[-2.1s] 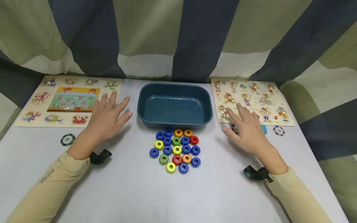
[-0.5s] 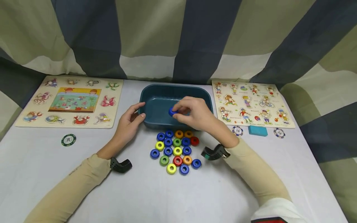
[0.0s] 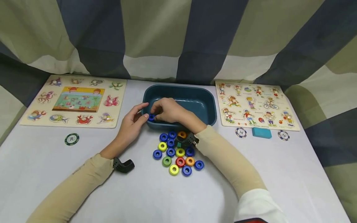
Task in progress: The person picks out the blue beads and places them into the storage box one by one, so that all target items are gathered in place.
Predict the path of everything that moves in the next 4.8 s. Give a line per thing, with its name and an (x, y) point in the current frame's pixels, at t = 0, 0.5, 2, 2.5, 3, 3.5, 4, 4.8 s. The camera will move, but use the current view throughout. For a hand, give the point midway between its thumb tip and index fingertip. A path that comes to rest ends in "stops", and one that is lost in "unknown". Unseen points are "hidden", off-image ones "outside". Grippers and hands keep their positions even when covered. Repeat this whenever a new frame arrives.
blue ring bead: (157, 154) (157, 154) (162, 105) (158, 113) stops
right hand: (158, 117) (163, 133) (164, 108) (161, 112) (167, 128) (172, 150) (172, 153) (170, 153)

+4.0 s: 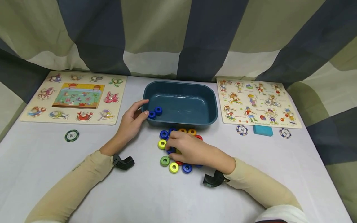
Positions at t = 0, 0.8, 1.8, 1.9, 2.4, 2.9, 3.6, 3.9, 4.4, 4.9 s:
blue ring bead: (170, 150) (169, 151) (163, 117) stops
blue ring bead: (199, 165) (199, 165) (199, 165) (199, 165) (199, 165) (199, 162) (200, 162) (198, 151) (175, 108) (165, 111)
right hand: (172, 151) (170, 151) (167, 115) (167, 115) (183, 120) (202, 161) (201, 162) (201, 152) (179, 110) (171, 113)

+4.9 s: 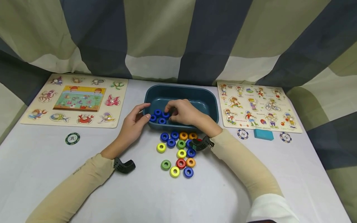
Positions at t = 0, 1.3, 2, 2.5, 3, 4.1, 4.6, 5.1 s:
blue ring bead: (190, 144) (190, 144) (190, 145) (186, 138) (175, 111) (171, 121) stops
right hand: (172, 116) (193, 144) (193, 144) (190, 139) (178, 114) (180, 128) (193, 150) (194, 154)

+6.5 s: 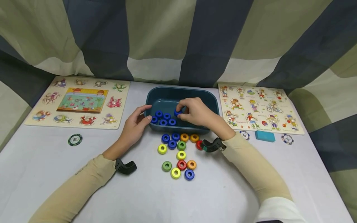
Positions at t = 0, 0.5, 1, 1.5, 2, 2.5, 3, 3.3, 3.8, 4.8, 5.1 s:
blue ring bead: (189, 175) (189, 175) (189, 175) (189, 174) (188, 175) (189, 177) (191, 166) (191, 120) (180, 122) stops
right hand: (181, 115) (180, 118) (190, 118) (193, 169) (192, 173) (191, 177) (193, 165) (192, 124) (183, 122) (177, 142) (175, 144)

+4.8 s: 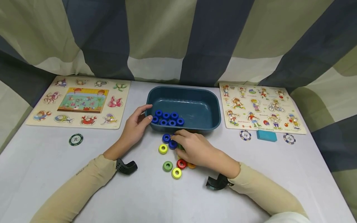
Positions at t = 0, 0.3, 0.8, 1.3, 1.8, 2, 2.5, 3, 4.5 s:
blue ring bead: (175, 138) (174, 142) (173, 144) (172, 143) (182, 108) (184, 114) (183, 118) stops
blue ring bead: (173, 144) (171, 151) (170, 155) stops
right hand: (178, 142) (176, 143) (178, 144) (176, 143) (184, 109) (186, 114) (186, 117) (173, 135) (170, 145)

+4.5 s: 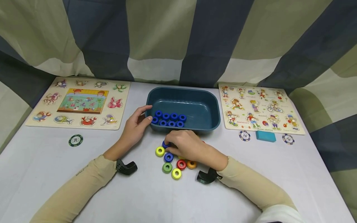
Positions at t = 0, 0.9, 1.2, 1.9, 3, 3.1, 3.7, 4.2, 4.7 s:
blue ring bead: (166, 144) (191, 114) (190, 121) stops
blue ring bead: (168, 157) (168, 157) (168, 157) (168, 157) (168, 156) (168, 156) (193, 111) (194, 116) (192, 116)
right hand: (170, 145) (193, 116) (194, 121) (193, 120) (172, 156) (172, 156) (194, 114) stops

